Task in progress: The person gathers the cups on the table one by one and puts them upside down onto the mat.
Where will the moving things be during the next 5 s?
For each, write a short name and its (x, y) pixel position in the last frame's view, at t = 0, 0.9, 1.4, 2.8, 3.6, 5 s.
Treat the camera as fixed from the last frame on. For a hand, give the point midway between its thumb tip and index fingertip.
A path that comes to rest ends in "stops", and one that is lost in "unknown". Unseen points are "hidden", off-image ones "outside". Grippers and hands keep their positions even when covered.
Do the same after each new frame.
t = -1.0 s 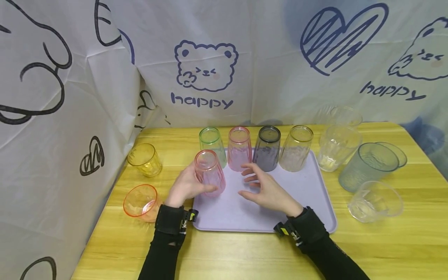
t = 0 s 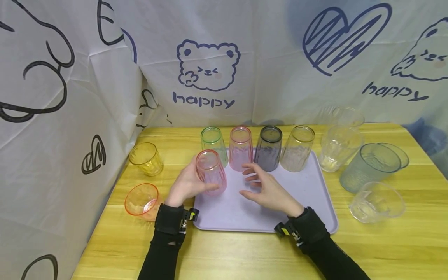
tall clear plastic cup: (340, 128) (340, 128) (340, 128) (340, 128) (336, 126) (327, 100)
left hand: (213, 169) (209, 145) (238, 145) (288, 156) (287, 160) (266, 149)
right hand: (239, 177) (245, 170) (267, 166) (331, 112) (324, 116) (341, 98)

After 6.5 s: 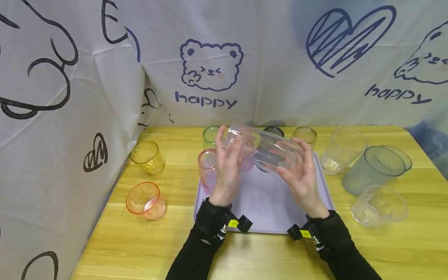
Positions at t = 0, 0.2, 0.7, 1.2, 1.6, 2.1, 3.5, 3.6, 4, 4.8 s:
tall clear plastic cup: (264, 150) (262, 150) (257, 152) (262, 158) (266, 162) (268, 163) (245, 169) (244, 169) (241, 170) (243, 174)
left hand: (229, 130) (227, 131) (237, 132) (257, 143) (263, 147) (266, 148) (222, 137) (219, 139) (220, 145) (221, 147)
right hand: (280, 153) (277, 156) (271, 161) (265, 163) (261, 167) (261, 167) (240, 170) (239, 170) (237, 171) (243, 173)

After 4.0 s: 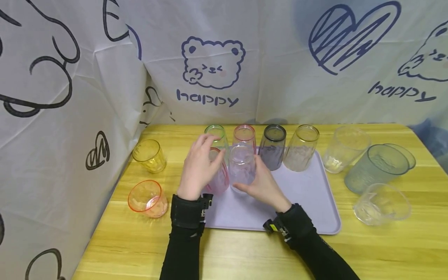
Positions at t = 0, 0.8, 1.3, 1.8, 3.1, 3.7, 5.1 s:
left hand: (221, 144) (223, 146) (223, 146) (223, 146) (223, 143) (254, 147) (319, 172)
right hand: (238, 169) (245, 172) (246, 173) (246, 173) (249, 170) (273, 172) (338, 137)

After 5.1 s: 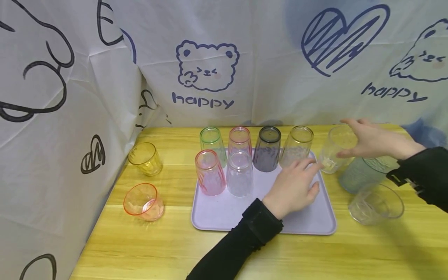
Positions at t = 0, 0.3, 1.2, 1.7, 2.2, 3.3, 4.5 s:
tall clear plastic cup: (337, 150) (337, 150) (336, 143) (347, 125) (330, 126) (273, 149) (266, 154)
left hand: (313, 172) (314, 174) (301, 170) (292, 160) (275, 145) (240, 132) (249, 135)
right hand: (332, 138) (326, 140) (327, 135) (346, 123) (339, 128) (284, 153) (291, 152)

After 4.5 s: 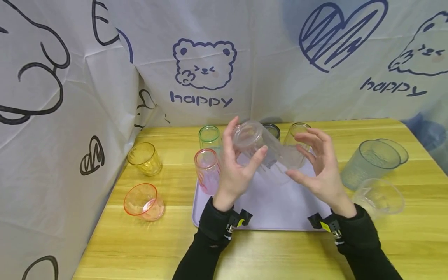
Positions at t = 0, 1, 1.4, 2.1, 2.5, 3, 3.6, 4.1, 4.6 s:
tall clear plastic cup: (265, 152) (271, 159) (274, 160) (273, 161) (281, 168) (275, 173) (271, 174) stops
left hand: (248, 133) (270, 145) (273, 148) (269, 146) (244, 155) (239, 165) stops
right hand: (290, 149) (267, 163) (267, 164) (266, 164) (273, 166) (269, 170) (266, 172) (267, 172) (270, 174)

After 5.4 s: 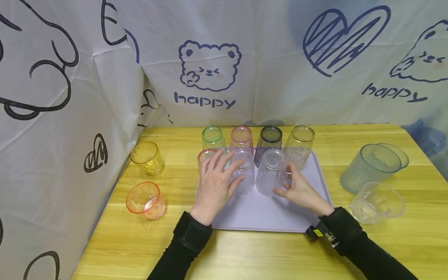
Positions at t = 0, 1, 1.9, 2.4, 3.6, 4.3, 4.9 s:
right hand: (273, 176) (287, 173) (307, 171) (322, 167) (367, 149) (365, 154) (355, 155)

